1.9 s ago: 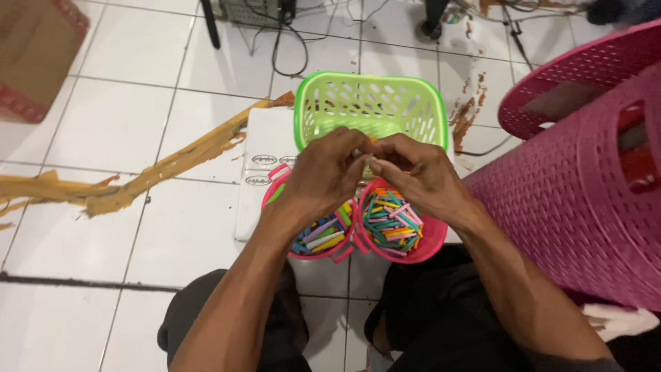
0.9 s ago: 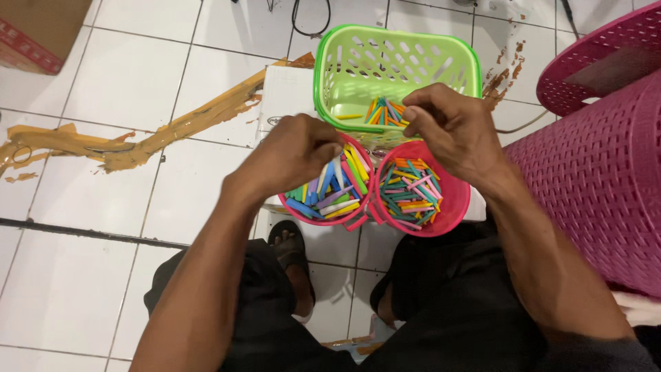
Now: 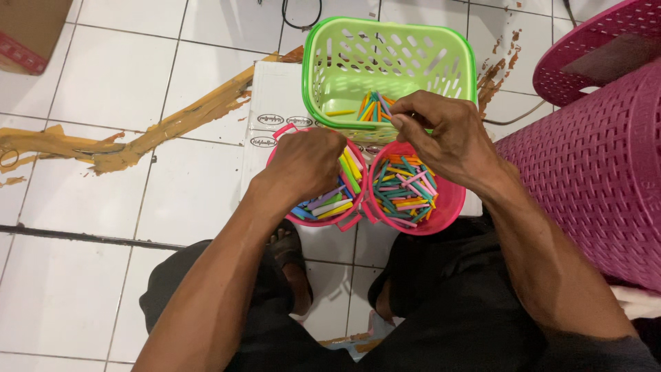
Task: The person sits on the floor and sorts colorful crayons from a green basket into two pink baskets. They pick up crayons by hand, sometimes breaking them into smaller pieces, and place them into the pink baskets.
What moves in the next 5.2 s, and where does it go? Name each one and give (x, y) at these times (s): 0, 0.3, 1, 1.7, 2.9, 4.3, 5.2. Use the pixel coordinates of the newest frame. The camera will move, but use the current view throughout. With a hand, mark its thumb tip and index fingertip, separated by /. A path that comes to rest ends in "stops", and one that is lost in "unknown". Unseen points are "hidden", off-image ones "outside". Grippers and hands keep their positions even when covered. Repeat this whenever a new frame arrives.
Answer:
left hand: (333, 165)/(328, 168) (315, 110)/(313, 113) (305, 140)/(320, 122) (303, 141)/(319, 125) (302, 142)/(316, 130) (407, 135)/(412, 124) (383, 130)/(379, 130)
right hand: (398, 116)/(387, 113) (404, 107)/(395, 103) (332, 118)/(330, 125) (370, 126)/(370, 133) (407, 111)/(410, 110) (420, 132)/(416, 120) (423, 192)/(411, 192)

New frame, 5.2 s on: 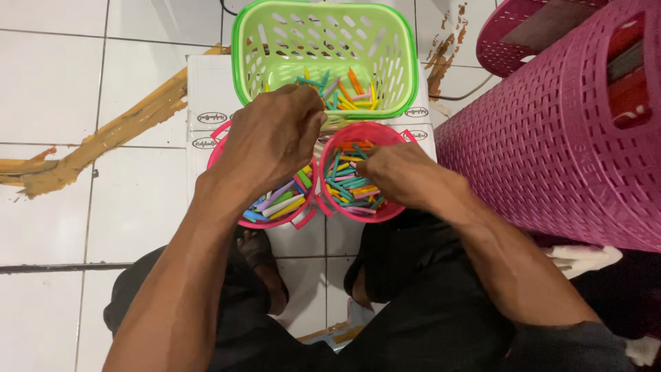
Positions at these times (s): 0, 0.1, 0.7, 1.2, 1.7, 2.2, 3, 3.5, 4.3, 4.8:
left hand: (319, 118)/(317, 119) (309, 115)/(306, 115) (270, 112)/(266, 114) (258, 125)/(263, 119) (257, 136)/(267, 126) stops
right hand: (377, 177)/(367, 178) (375, 180)/(366, 179) (354, 141)/(344, 144) (286, 92)/(292, 105) (284, 81)/(303, 103) (314, 96)/(342, 116) (351, 94)/(350, 92) (346, 107)/(347, 103) (337, 117)/(341, 119) (329, 118)/(334, 120)

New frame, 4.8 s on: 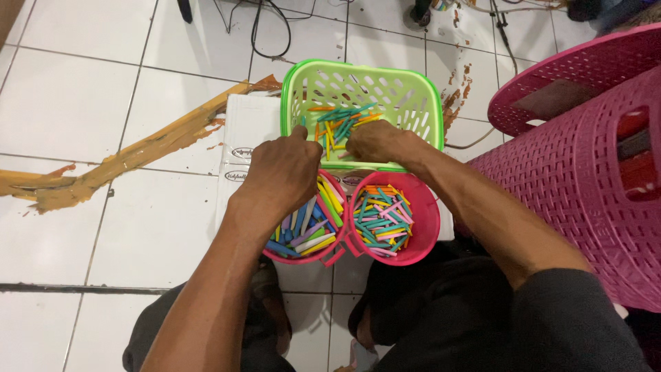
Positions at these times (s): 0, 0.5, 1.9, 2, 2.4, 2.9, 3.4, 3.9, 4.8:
yellow crayon: hidden hidden hidden hidden hidden (382, 164) (394, 177) (384, 176) hidden
left hand: (301, 175)/(306, 163) (303, 179)/(307, 164) (302, 170)/(310, 162) (303, 171)/(310, 162) (303, 169)/(310, 156) (371, 164)/(370, 165) (375, 179)/(370, 179) (378, 188)/(365, 194) (338, 176)/(331, 171)
right hand: (355, 158)/(358, 160) (359, 148)/(357, 151) (359, 150)/(358, 151) (359, 149)/(359, 149) (381, 129)/(380, 125) (391, 168)/(385, 160) (415, 182)/(410, 182) (388, 194)/(389, 193) (393, 214)/(387, 210)

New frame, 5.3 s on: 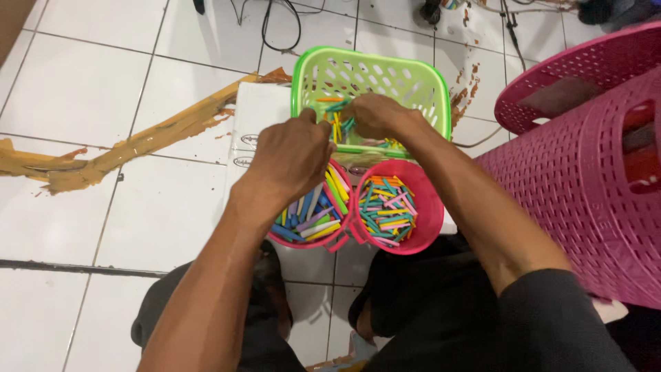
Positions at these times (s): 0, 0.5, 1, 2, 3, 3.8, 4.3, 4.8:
teal crayon: hidden hidden hidden (413, 165) (406, 165) (395, 174) hidden hidden
left hand: (326, 149)/(321, 140) (323, 154)/(320, 147) (323, 150)/(327, 139) (393, 169)/(400, 162) (394, 170)/(398, 167) (384, 180)/(375, 181) (368, 168)/(359, 172) (360, 168)/(351, 168)
right hand: (355, 126)/(342, 125) (359, 120)/(353, 121) (369, 114)/(370, 112) (407, 169)/(403, 161) (415, 168)/(411, 161) (404, 176)/(401, 172) (410, 208)/(408, 209) (399, 206)/(392, 203)

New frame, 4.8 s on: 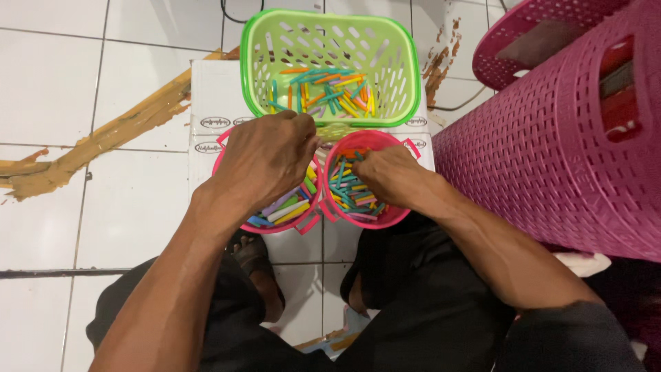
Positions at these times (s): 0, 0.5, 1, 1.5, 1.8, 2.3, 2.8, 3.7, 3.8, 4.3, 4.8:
orange crayon: hidden hidden hidden hidden (336, 86) (336, 125) (351, 125) (353, 129) (356, 128) hidden hidden
left hand: (313, 142)/(307, 143) (278, 108)/(269, 117) (269, 100)/(269, 105) (279, 108)/(276, 102) (321, 127)/(325, 99) (338, 134)/(340, 120) (340, 133)/(344, 123) (344, 140)/(347, 134) (348, 139)/(355, 134) (322, 116)/(323, 104) (308, 120)/(308, 110)
right hand: (373, 178)/(366, 176) (338, 97)/(335, 95) (329, 95)/(324, 93) (332, 71)/(323, 66) (343, 117)/(335, 111) (345, 130)/(341, 123) (358, 130)/(351, 122) (361, 132)/(354, 123) (362, 133)/(358, 120) (357, 165)/(352, 155) (357, 172)/(348, 171)

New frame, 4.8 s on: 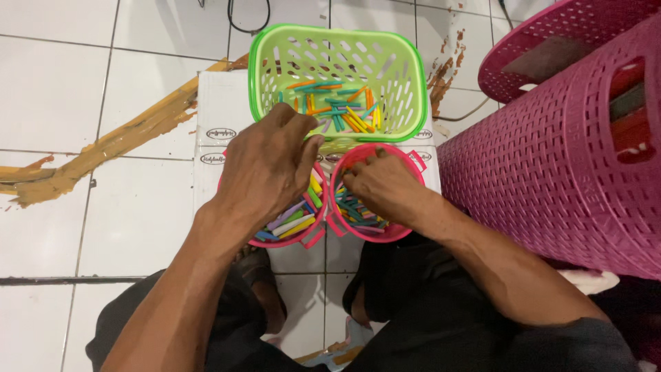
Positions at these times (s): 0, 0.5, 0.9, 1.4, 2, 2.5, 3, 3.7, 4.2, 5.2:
teal crayon: hidden hidden hidden hidden hidden (336, 135) (370, 124) (354, 128) (337, 135) hidden
left hand: (316, 139)/(315, 128) (289, 135)/(281, 128) (285, 135)/(279, 123) (280, 134)/(275, 130) (295, 132)/(294, 111) (328, 135)/(336, 126) (337, 126)/(344, 130) (337, 132)/(341, 123) (334, 145)/(330, 123) (311, 113)/(314, 116)
right hand: (362, 186)/(353, 184) (339, 108)/(330, 107) (317, 93)/(316, 89) (324, 102)/(323, 97) (333, 108)/(335, 103) (331, 155)/(347, 153) (353, 131)/(349, 119) (360, 135)/(355, 123) (361, 137)/(355, 124) (368, 189)/(381, 196)

